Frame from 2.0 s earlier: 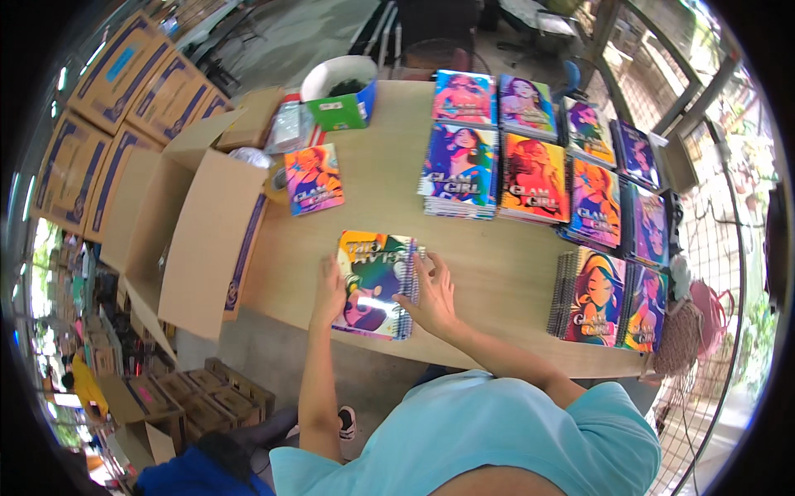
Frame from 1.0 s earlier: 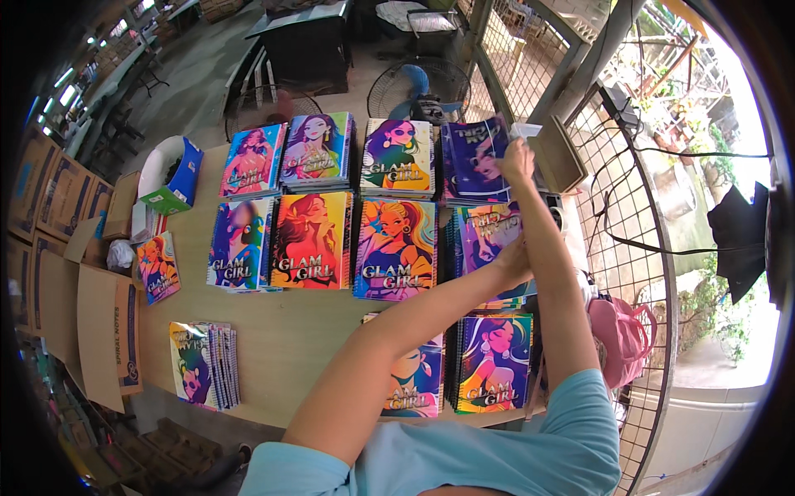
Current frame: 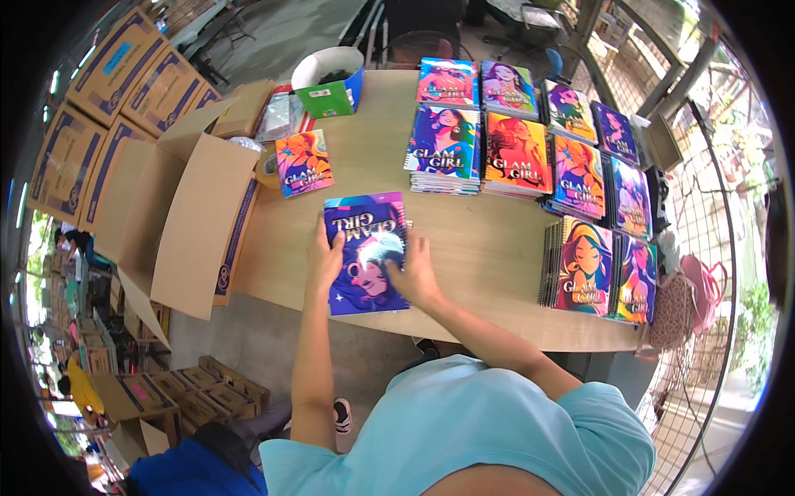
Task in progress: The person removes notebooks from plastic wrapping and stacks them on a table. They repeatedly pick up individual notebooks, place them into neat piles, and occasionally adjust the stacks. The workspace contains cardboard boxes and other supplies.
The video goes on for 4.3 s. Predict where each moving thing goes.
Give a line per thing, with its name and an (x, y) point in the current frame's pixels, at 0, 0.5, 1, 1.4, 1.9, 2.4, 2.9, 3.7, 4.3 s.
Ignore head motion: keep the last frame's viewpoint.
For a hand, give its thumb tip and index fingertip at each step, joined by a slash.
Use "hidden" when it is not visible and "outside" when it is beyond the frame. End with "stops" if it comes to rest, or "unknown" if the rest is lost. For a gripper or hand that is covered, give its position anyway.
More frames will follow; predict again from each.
headband girl notebook: (584, 268) (584, 268) (571, 267) (449, 243) hidden hidden hidden hidden hidden
purple and rainbow notebook: (636, 280) (636, 280) (636, 277) (641, 268) (354, 263) (347, 268) hidden hidden hidden
blue and green notebook: (443, 143) (443, 143) (443, 143) (443, 143) (443, 143) (443, 143) (328, 258) hidden hidden
pink and blue notebook: (447, 82) (447, 82) (447, 82) (447, 82) (447, 82) (447, 82) (401, 189) (357, 257) hidden
red and yellow notebook: (517, 153) (517, 153) (517, 153) (517, 153) (517, 153) (517, 153) (517, 153) (517, 153) (350, 258)
lime and purple notebook: (509, 89) (509, 89) (509, 89) (509, 89) (509, 89) (509, 89) (509, 89) (509, 89) (479, 61)
left hand: (348, 235)/(329, 213) (556, 290)/(572, 264) (563, 258)/(543, 240) (419, 216)/(409, 203) (283, 235)/(311, 236) (425, 147)/(404, 136) (306, 253)/(305, 241) (502, 161)/(486, 157) (318, 272)/(307, 254)
right hand: (393, 264)/(414, 227) (632, 258)/(647, 251) (607, 293)/(635, 277) (648, 284)/(647, 263) (400, 253)/(380, 252) (423, 87)/(411, 86) (433, 142)/(437, 133) (505, 103)/(483, 88) (502, 75)/(502, 64)

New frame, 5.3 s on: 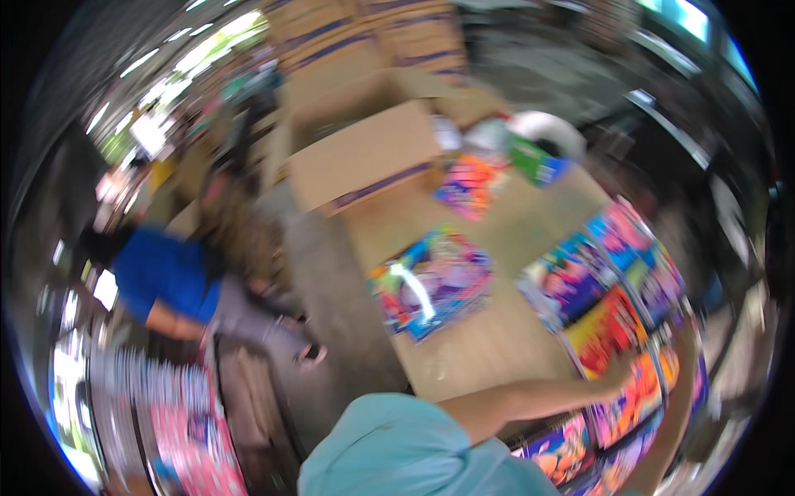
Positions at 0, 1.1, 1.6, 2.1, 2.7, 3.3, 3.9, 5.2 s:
purple and teal notebook: (646, 442) (646, 442) (646, 442) (647, 381) (399, 256) hidden hidden hidden
dark purple notebook: (692, 377) (692, 377) (692, 377) (699, 364) (427, 293) (410, 278) (410, 278) hidden
purple and rainbow notebook: outside outside outside outside outside outside outside (407, 275)
left hand: (626, 377)/(635, 359) (430, 259)/(429, 233) (636, 433)/(632, 411) (620, 364)/(627, 328) (383, 265)/(394, 247) (354, 239)/(382, 246) (396, 342)/(421, 320) (393, 256)/(403, 229)
right hand: (677, 335)/(673, 315) (511, 312)/(552, 313) (686, 384)/(688, 364) (688, 377)/(687, 366) (484, 293)/(512, 286) (483, 295)/(493, 303) (573, 465)/(589, 460) (416, 305)/(456, 275)

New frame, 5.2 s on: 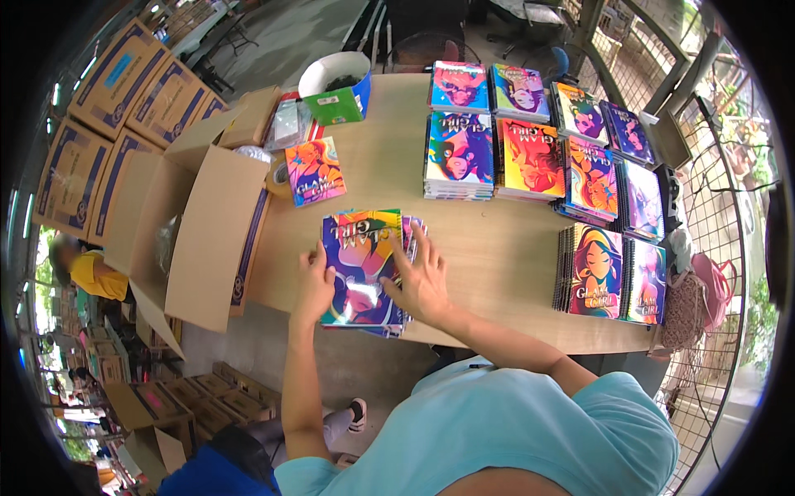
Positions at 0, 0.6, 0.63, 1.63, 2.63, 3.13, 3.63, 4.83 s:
purple and rainbow notebook: (361, 268) (376, 283) (376, 283) hidden hidden hidden hidden hidden
pink and blue notebook: (460, 86) (461, 90) (460, 91) (366, 264) (381, 245) hidden hidden hidden
red and yellow notebook: (530, 157) (530, 157) (530, 157) (530, 157) (422, 152) hidden hidden hidden
lime and purple notebook: (520, 92) (520, 92) (520, 92) (520, 92) (576, 76) (364, 266) (353, 265) hidden
white, yellow and green notebook: (580, 113) (580, 113) (580, 113) (580, 113) (580, 113) (580, 113) (578, 114) (362, 267)
left hand: (334, 264)/(320, 236) (490, 164)/(498, 162) (491, 164)/(498, 162) (334, 211)/(317, 190) (402, 131)/(400, 114) (339, 237)/(327, 213) (598, 200)/(610, 191) (317, 237)/(316, 220)
right hand: (394, 282)/(403, 227) (473, 87)/(488, 76) (474, 87)/(490, 76) (419, 236)/(448, 189) (600, 88)/(604, 80) (395, 263)/(430, 226) (589, 125)/(603, 121) (390, 268)/(432, 226)

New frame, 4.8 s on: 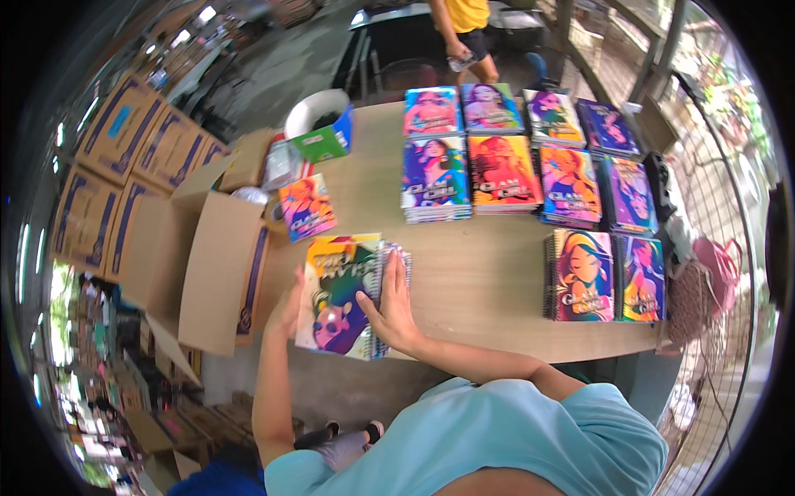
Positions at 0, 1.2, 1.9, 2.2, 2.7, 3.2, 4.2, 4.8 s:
white, yellow and green notebook: (339, 295) (372, 265) hidden hidden hidden hidden hidden hidden
purple and teal notebook: (630, 193) (635, 172) hidden hidden hidden hidden hidden hidden
dark purple notebook: (607, 126) hidden (329, 297) (340, 300) (340, 300) hidden hidden hidden
headband girl notebook: (583, 275) (583, 275) (583, 275) (583, 275) (530, 258) hidden hidden hidden
purple and rainbow notebook: (641, 279) (641, 279) (641, 279) (641, 279) (642, 276) (320, 292) (325, 295) hidden
blue and green notebook: (435, 174) (435, 174) (435, 174) (435, 174) (435, 174) (435, 174) (396, 138) hidden
pink and blue notebook: (432, 110) (432, 110) (432, 110) (432, 110) (432, 110) (432, 110) (428, 95) (339, 255)
left hand: (299, 272)/(300, 257) (639, 192)/(645, 182) (289, 281)/(290, 263) (511, 345)/(509, 297) (493, 259)/(483, 247) (280, 295)/(293, 283) (386, 152)/(374, 135) (276, 281)/(296, 276)
right hand: (366, 294)/(401, 252) (641, 97)/(641, 86) (361, 290)/(391, 252) (586, 256)/(598, 236) (641, 284)/(645, 267) (386, 287)/(350, 298) (409, 110)/(400, 111) (379, 231)/(389, 206)

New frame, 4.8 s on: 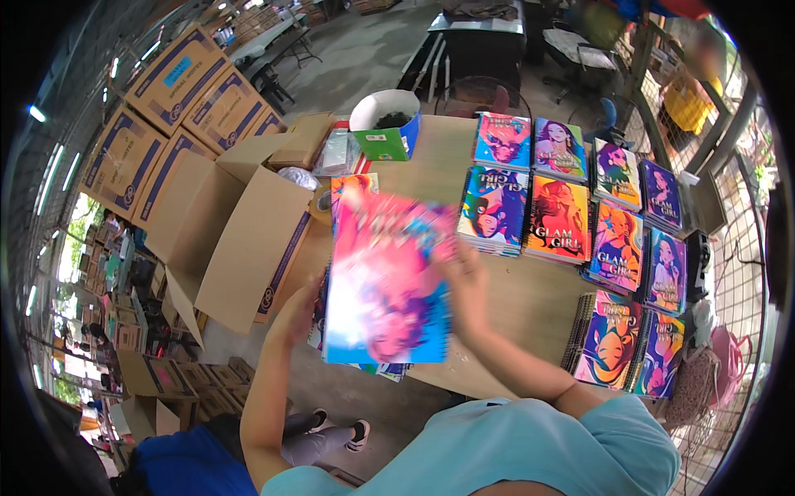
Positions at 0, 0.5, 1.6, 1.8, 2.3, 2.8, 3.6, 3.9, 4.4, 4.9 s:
pink and blue notebook: (389, 279) (374, 306) hidden hidden hidden hidden hidden hidden hidden hidden
lime and purple notebook: (560, 149) (560, 149) (387, 289) (374, 305) (381, 301) (381, 301) (381, 301) hidden hidden hidden
orange and pink notebook: (617, 246) (617, 246) (617, 246) (617, 246) (617, 246) (617, 246) (603, 207) (355, 307) hidden hidden
white, yellow and green notebook: (617, 174) (617, 174) (617, 174) (617, 174) (617, 174) (647, 175) (746, 190) (534, 281) (380, 294) (380, 294)
left hand: (311, 282)/(331, 278) (501, 231)/(495, 214) (321, 268)/(335, 261) (313, 262)/(335, 262) (593, 238)/(586, 222) (598, 237)/(581, 222) (595, 183)/(587, 160) (326, 278)/(328, 258) (346, 325)/(341, 267) (650, 270)/(638, 262)
right hand: (433, 261)/(446, 236) (546, 161)/(541, 148) (429, 244)/(451, 226) (409, 271)/(437, 248) (596, 179)/(584, 165) (629, 146)/(621, 141) unknown

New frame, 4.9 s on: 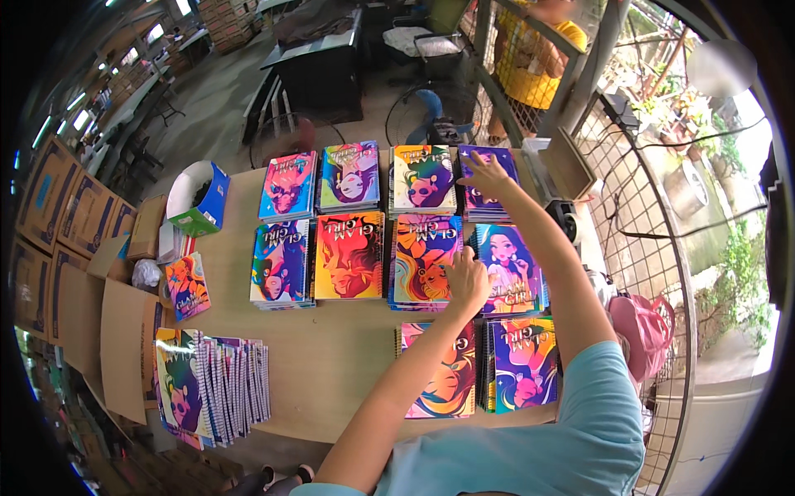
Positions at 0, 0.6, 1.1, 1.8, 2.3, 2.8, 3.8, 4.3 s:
purple and teal notebook: (509, 268) (162, 384) hidden hidden hidden hidden hidden hidden
dark purple notebook: (489, 181) (238, 336) (163, 398) (145, 378) (145, 378) (145, 378) hidden hidden
blue and green notebook: (281, 262) (281, 262) (281, 262) (281, 262) (279, 264) (233, 238) hidden hidden
pink and blue notebook: (288, 185) (288, 185) (288, 185) (288, 185) (261, 130) (392, 319) (172, 393) (172, 393)
red and yellow notebook: (349, 255) (349, 255) (349, 255) (349, 255) (349, 255) (349, 255) (349, 255) (327, 252)
lime and purple notebook: (350, 176) (350, 176) (350, 176) (350, 176) (350, 176) (350, 176) (350, 176) (371, 154)
left hand: (492, 275)/(474, 270) (136, 374)/(134, 355) (150, 369)/(154, 352) (291, 268)/(313, 269) (299, 263)/(313, 268) (258, 238)/(258, 225) (354, 299)/(367, 287) (346, 260)/(357, 253)
right hand: (482, 195)/(461, 183) (280, 287)/(286, 250) (193, 373)/(212, 338) (308, 180)/(320, 176) (322, 132)/(340, 93) (515, 376)/(595, 363) (362, 192)/(376, 173) (378, 150)/(383, 140)

